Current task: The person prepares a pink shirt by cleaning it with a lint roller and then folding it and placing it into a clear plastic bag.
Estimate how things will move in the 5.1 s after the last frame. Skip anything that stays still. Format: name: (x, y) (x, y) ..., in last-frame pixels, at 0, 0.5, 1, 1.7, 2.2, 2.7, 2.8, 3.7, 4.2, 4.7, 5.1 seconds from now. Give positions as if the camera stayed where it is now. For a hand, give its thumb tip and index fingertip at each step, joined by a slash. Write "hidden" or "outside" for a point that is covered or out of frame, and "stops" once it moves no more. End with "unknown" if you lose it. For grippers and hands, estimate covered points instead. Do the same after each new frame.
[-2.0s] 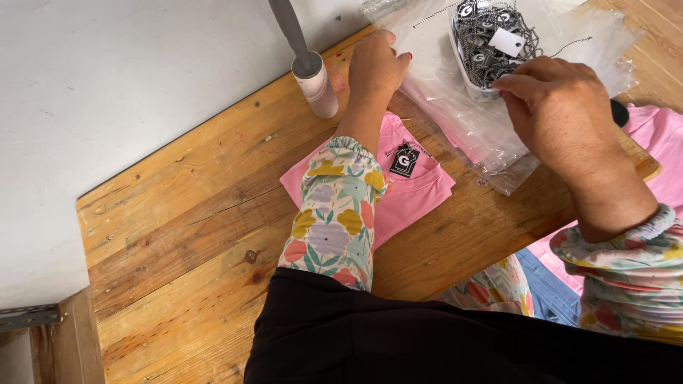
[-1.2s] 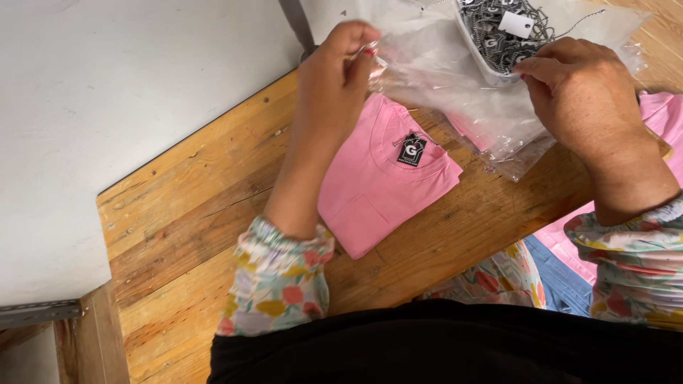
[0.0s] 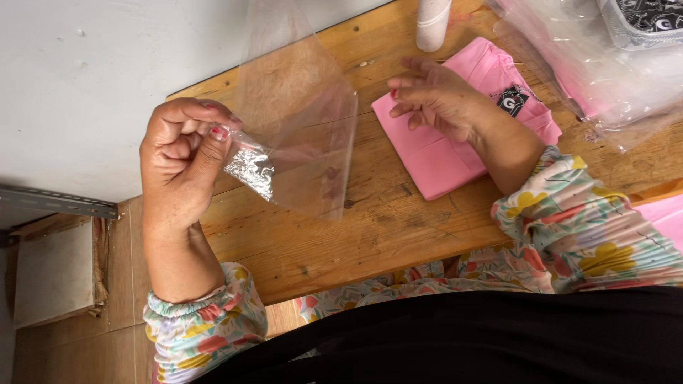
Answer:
clear plastic bag: (293, 117) (295, 173) (288, 129) (307, 156) (305, 151) (293, 162) (291, 160) (313, 150) (315, 148) (315, 148) (299, 144)
left hand: (225, 130)/(212, 116) (239, 144)/(198, 128) (181, 154)/(187, 163) (341, 166)/(320, 132) (326, 163)/(306, 131) (317, 174)/(293, 134) (334, 165)/(315, 140) (394, 182)/(375, 137) (374, 186)/(359, 128) (375, 190)/(379, 140) (360, 182)/(351, 125)
right hand: (395, 100)/(399, 61) (351, 156)/(333, 136) (424, 112)/(401, 113) (391, 199)/(392, 190) (415, 147)/(414, 130) (415, 165)/(401, 156) (406, 150)/(399, 147) (366, 138)/(365, 95) (394, 126)/(381, 86) (393, 135)/(354, 119) (397, 176)/(358, 153)

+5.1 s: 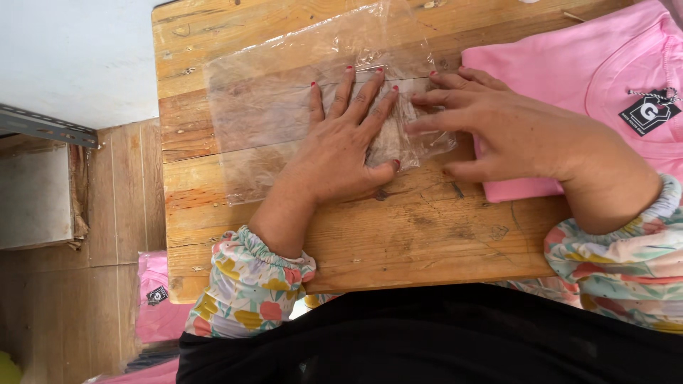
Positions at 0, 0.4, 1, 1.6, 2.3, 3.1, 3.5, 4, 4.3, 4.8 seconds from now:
clear plastic bag: (326, 107) (319, 103) (363, 48) (339, 123) (338, 108) (349, 114) (339, 108) (321, 99) stops
left hand: (394, 168)/(397, 91) (400, 169)/(397, 92) (297, 157)/(296, 48) (125, 230)/(182, 87) (229, 92)/(151, 25) (312, 100)/(297, 55) (293, 94)/(275, 52) (327, 102)/(314, 50) (334, 116)/(323, 48) (362, 128)/(358, 75)
right hand: (448, 171)/(402, 132) (432, 147)/(431, 150) (464, 73)/(463, 72) (537, 29)/(547, 31) (461, 20)/(466, 11) (378, 148)/(373, 88) (381, 151)/(375, 88) (416, 119)/(404, 108) (436, 112)/(422, 101) (422, 132)/(405, 102)

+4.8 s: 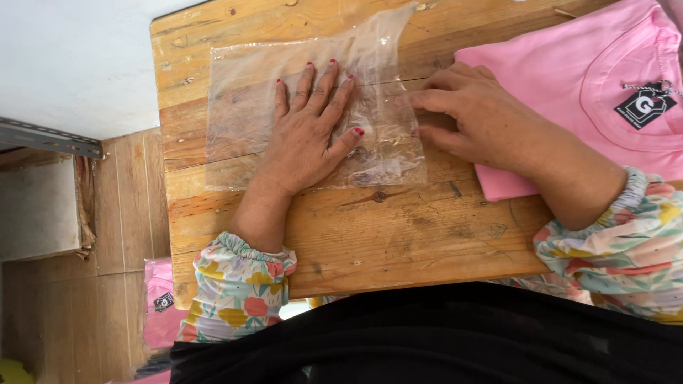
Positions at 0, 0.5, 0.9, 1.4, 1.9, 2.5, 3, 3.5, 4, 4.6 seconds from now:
clear plastic bag: (315, 110) (315, 112) (314, 111) (314, 112) (317, 111) (327, 106) (321, 100) (305, 85) (307, 77) (312, 75)
folded pink shirt with black tag: (574, 102) (574, 102) (574, 102) (574, 102) (574, 102) (574, 102) (565, 105) (543, 104) (538, 118) (531, 133)
left hand: (358, 133)/(353, 81) (359, 132)/(352, 81) (359, 134)/(351, 83) (360, 137)/(352, 83) (360, 138)/(352, 84) (441, 184)/(429, 160) (393, 153)/(413, 146) (373, 142)/(383, 129) (369, 139)/(389, 99) (367, 123)/(385, 97)
right hand: (418, 135)/(400, 106) (428, 136)/(397, 128) (444, 136)/(415, 124) (431, 128)/(413, 102) (422, 99)/(398, 69) (429, 93)/(402, 64) (507, 66)/(503, 36) (483, 72)/(479, 60) (481, 83)/(454, 95) (474, 103)/(443, 118)

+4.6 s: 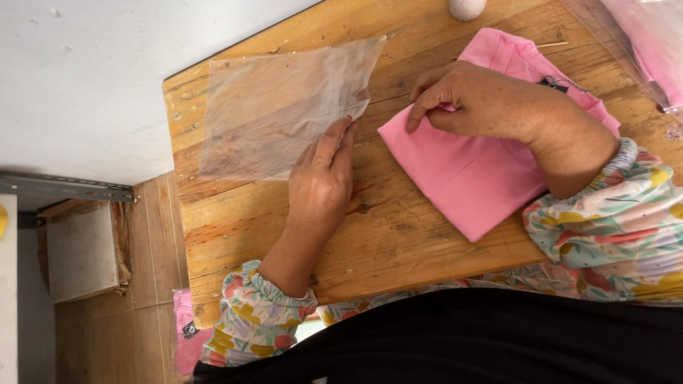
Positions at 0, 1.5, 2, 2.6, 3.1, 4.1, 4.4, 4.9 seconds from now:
clear plastic bag: (286, 111) (330, 113) (323, 121) (323, 132) (329, 129) (322, 131) (316, 135) (314, 131)
folded pink shirt with black tag: (496, 134) (487, 108) (476, 110) (466, 114) (468, 115) (450, 119) (440, 125) (436, 125)
thin wooden stick: (549, 45) (549, 45) (549, 45) (549, 45) (569, 71) (577, 51) stops
left hand: (341, 145)/(351, 121) (392, 170)/(410, 145) (394, 168)/(417, 137) (409, 198)/(416, 148) (436, 170)/(423, 113) (431, 166)/(415, 107) (427, 171)/(403, 102) (413, 186)/(413, 138)
right hand: (434, 115)/(410, 132) (416, 179)/(427, 170) (407, 164)/(414, 158) (431, 190)/(418, 181) (588, 74)/(577, 56) (426, 172)/(412, 138) (427, 175)/(409, 135) (461, 183)/(441, 128)

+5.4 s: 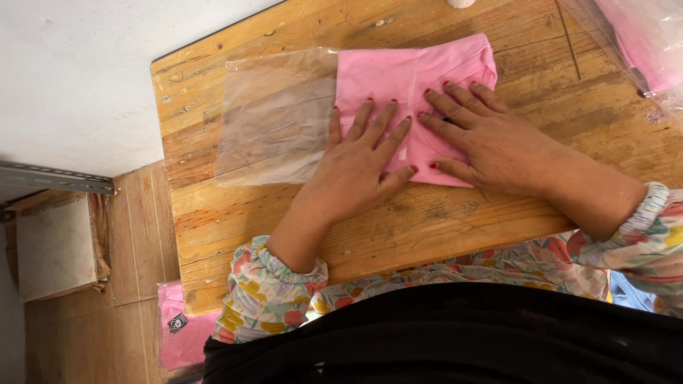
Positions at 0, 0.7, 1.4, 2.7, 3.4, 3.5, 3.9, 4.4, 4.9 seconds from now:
clear plastic bag: (318, 117) (308, 118) (299, 120) (322, 125) (307, 119) (303, 118) (297, 117) (340, 114) (325, 120)
folded pink shirt with black tag: (414, 112) (394, 117) (353, 118) (372, 135) (348, 128) (341, 127) (339, 125) (377, 133) (364, 138)
left hand: (411, 168)/(409, 118) (417, 124)/(396, 68) (407, 133)/(389, 83) (430, 181)/(416, 154) (400, 163)/(417, 112) (398, 163)/(417, 110) (400, 162)/(414, 107) (401, 200)/(393, 135) (347, 205)/(354, 186)
right hand: (434, 169)/(420, 115) (428, 158)/(414, 107) (408, 154)/(393, 105) (433, 203)/(410, 161) (403, 184)/(391, 162) (397, 182)/(381, 153) (400, 186)/(395, 169) (405, 211)/(381, 162) (402, 217)/(372, 168)

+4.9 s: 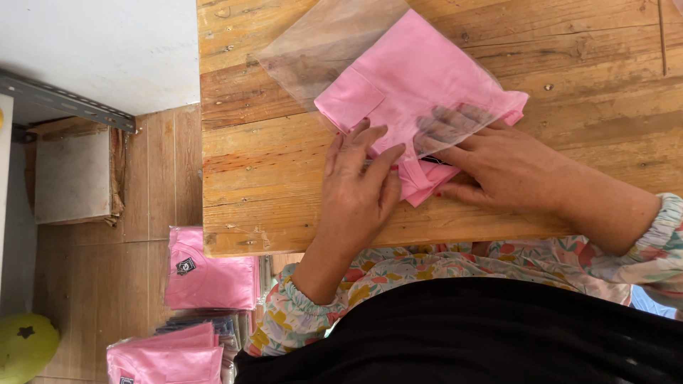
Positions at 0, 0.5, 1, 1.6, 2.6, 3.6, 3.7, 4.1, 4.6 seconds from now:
folded pink shirt with black tag: (416, 105) (415, 94) (415, 93) (415, 92) (412, 92) (411, 101) (411, 102) (398, 94) (366, 73)
left hand: (390, 169)/(402, 151) (395, 198)/(390, 189) (409, 196)/(405, 160) (403, 178)/(402, 169) (433, 194)/(403, 161) (451, 219)/(410, 177) (452, 220)/(413, 176) (449, 215)/(410, 170) (446, 215)/(407, 161)
right hand: (440, 193)/(418, 138) (446, 147)/(424, 141) (457, 131)/(447, 143) (439, 154)/(421, 135) (437, 149)/(422, 144) (432, 184)/(402, 145) (442, 175)/(414, 132) (425, 161)/(395, 129) (392, 135)/(362, 103)

